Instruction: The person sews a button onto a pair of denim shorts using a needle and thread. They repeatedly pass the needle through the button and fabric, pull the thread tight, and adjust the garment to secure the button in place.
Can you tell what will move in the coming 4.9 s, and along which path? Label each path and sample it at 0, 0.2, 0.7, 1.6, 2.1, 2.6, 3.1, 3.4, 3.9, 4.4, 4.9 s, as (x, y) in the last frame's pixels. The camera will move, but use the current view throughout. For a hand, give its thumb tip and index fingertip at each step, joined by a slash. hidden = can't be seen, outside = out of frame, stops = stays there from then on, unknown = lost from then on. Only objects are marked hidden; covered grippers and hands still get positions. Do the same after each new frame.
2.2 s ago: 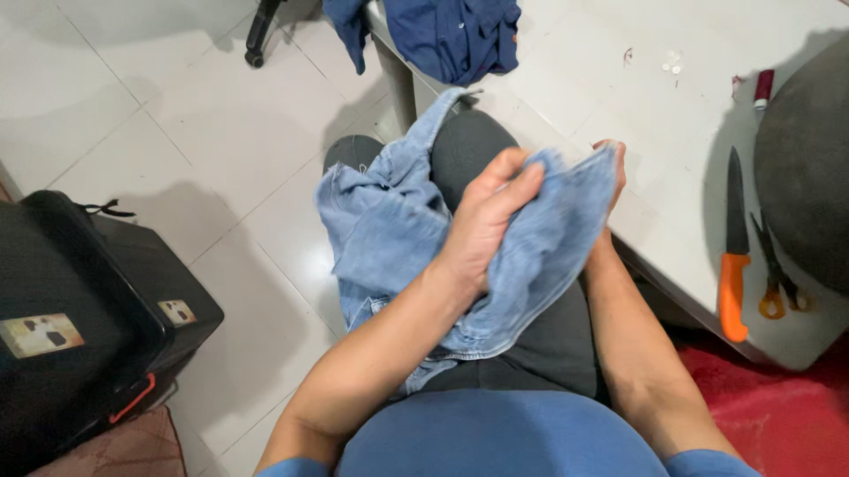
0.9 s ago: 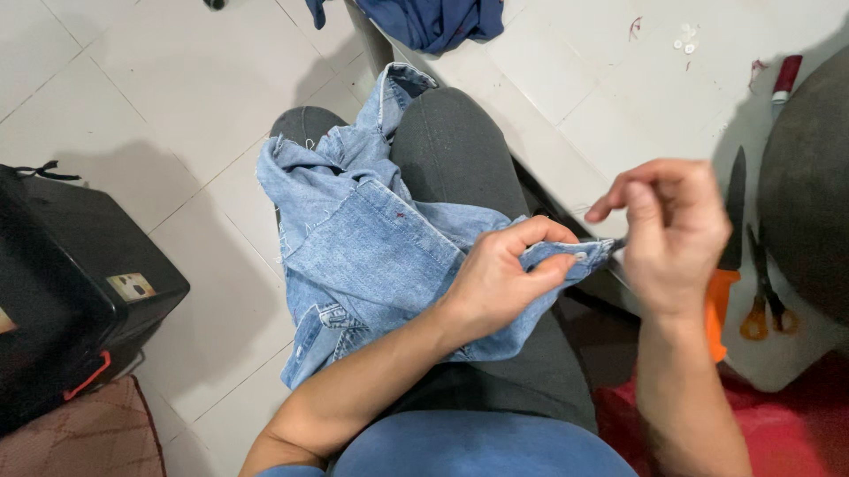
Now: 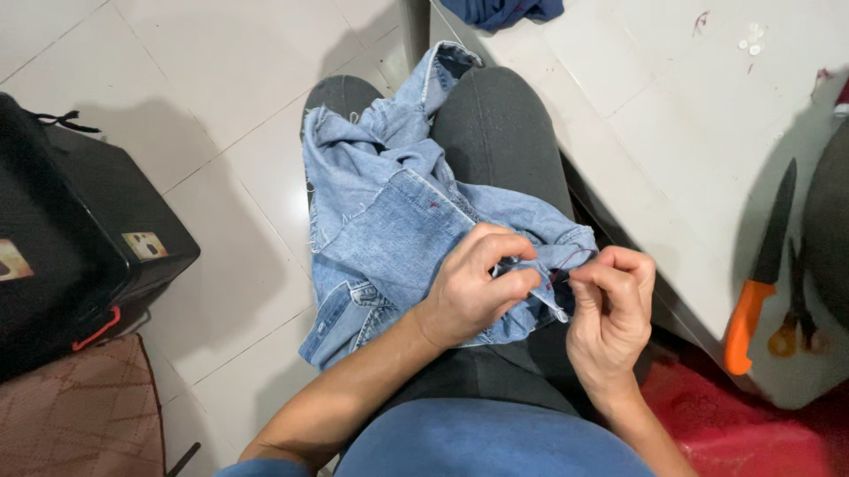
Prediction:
needle with red thread: (565, 272) (561, 275) (543, 294) (570, 282) (561, 274) stops
left hand: (534, 285)/(536, 278) (516, 295)/(514, 282) (533, 314)/(529, 302) (555, 288)/(553, 263) (550, 272)/(542, 254) (547, 267)/(541, 252) (549, 265)/(544, 256) (554, 269)/(549, 259) (551, 269)/(542, 254) (553, 272)/(547, 259) (557, 274)/(550, 260)
right hand: (572, 270)/(578, 272) (569, 275)/(575, 278) (553, 294)/(562, 295) (575, 288)/(582, 283) (570, 285)/(574, 278) (578, 284)/(579, 274) (581, 274)/(580, 272) (582, 268)/(582, 269) (583, 277)/(578, 266) (582, 272)/(580, 268) (575, 270)/(578, 269)

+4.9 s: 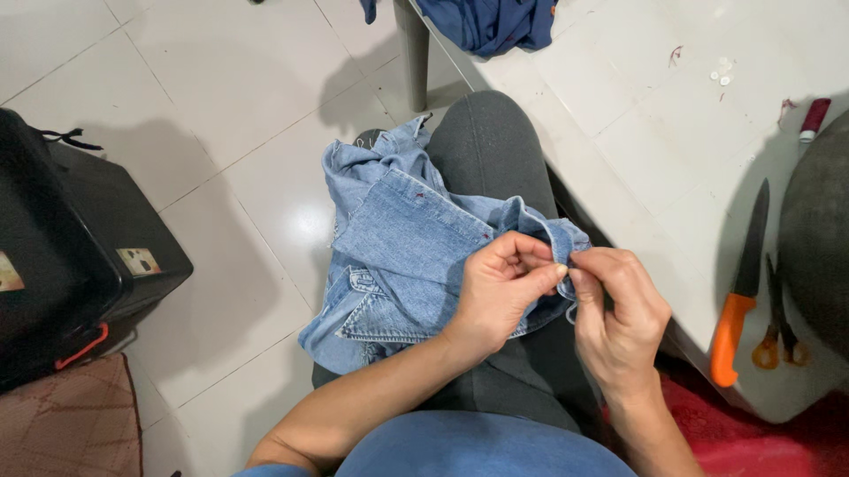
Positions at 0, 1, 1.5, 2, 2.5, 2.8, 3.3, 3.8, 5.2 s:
needle with red thread: (569, 262) (664, 246) (713, 238) (706, 209) (718, 107) (611, 211) (562, 259) (551, 259) (765, 91)
left hand: (558, 269)/(551, 256) (562, 275)/(556, 255) (540, 255)/(537, 253) (528, 257)/(522, 255) (529, 262)/(522, 257) (530, 260)/(523, 257) stops
right hand: (577, 262)/(579, 260) (567, 262)/(572, 260) (777, 222)/(774, 236) (752, 200)/(762, 195) (762, 102)/(766, 95) (632, 203)/(628, 199) (571, 265)/(575, 259) (566, 267)/(566, 256) (791, 88)/(785, 87)

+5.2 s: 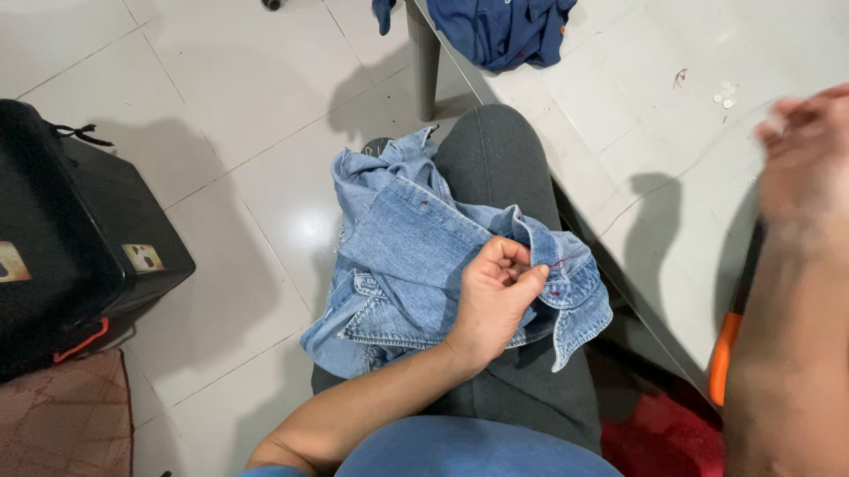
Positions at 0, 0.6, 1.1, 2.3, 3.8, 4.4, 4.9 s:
needle with red thread: (769, 113) (570, 271) (566, 272) (568, 268) (596, 259) (636, 260) (678, 237)
left hand: (543, 270)/(534, 265) (543, 274)/(532, 269) (541, 271)/(534, 266) (545, 278)/(534, 273) (554, 281)/(543, 262) (580, 288)/(579, 282) (552, 269)/(558, 261)
right hand: (795, 111)/(789, 110) (583, 282)/(585, 275) (575, 282)/(577, 274) (598, 268)/(594, 238) (662, 236)/(646, 253) (688, 252)/(667, 263) (714, 230)/(701, 237)

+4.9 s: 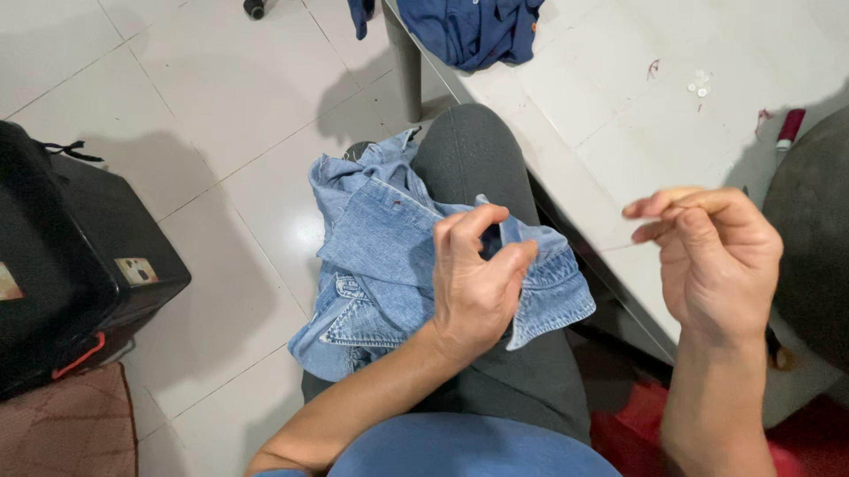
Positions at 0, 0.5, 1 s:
light blue denim garment: (418, 257) (440, 255) (432, 261)
orange-handled knife: (717, 283) (717, 283) (762, 284)
left hand: (528, 257)/(531, 249) (548, 233)/(540, 230) (560, 235)/(557, 243)
right hand: (684, 208)/(672, 216) (742, 338)/(742, 335) (720, 339)/(746, 324)

